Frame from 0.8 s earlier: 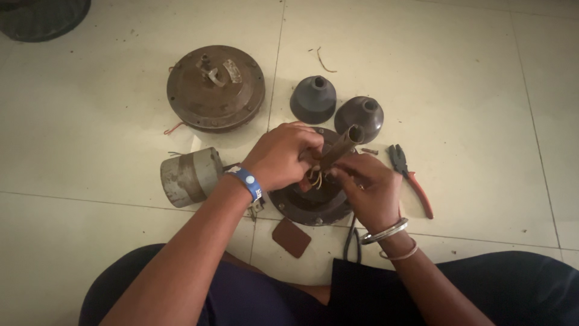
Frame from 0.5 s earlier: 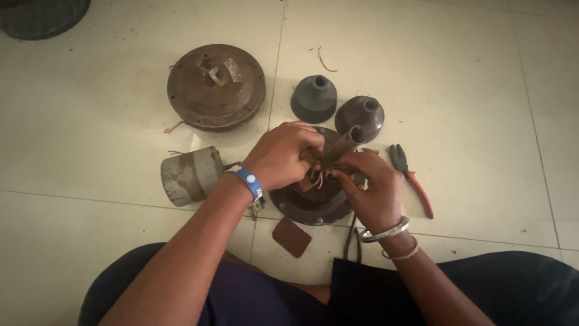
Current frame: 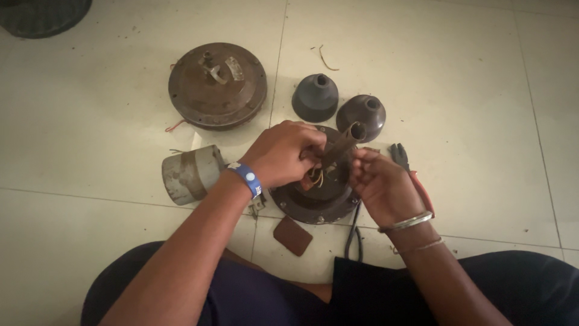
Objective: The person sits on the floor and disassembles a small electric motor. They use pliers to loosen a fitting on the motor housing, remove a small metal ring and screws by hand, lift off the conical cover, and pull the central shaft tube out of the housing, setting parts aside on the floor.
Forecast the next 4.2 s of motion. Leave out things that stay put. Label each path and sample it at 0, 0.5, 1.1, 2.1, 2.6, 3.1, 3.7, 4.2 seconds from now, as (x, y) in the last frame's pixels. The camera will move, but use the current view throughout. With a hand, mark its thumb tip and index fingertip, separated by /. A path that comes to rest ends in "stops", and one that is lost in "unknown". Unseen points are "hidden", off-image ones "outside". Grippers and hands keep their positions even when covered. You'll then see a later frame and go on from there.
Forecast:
metal shaft tube: (342, 145) (342, 147) (342, 146) (374, 131) (379, 135) (379, 138) (372, 143) (395, 128)
small metal bolt: hidden hidden hidden (314, 121) (305, 117) (356, 157) hidden hidden
left hand: (315, 161)/(314, 156) (319, 166)/(315, 162) (299, 158)/(298, 142) (311, 126)/(305, 125) (296, 113)/(297, 115) (347, 163)/(344, 152) (347, 170)/(354, 149) (306, 154)/(300, 148)
right hand: (373, 157)/(359, 151) (328, 169)/(354, 179) (327, 165)/(331, 153) (384, 135)/(364, 144) (390, 137)/(373, 145) (388, 137)/(365, 138) (381, 142)/(355, 141) (401, 128)/(381, 135)

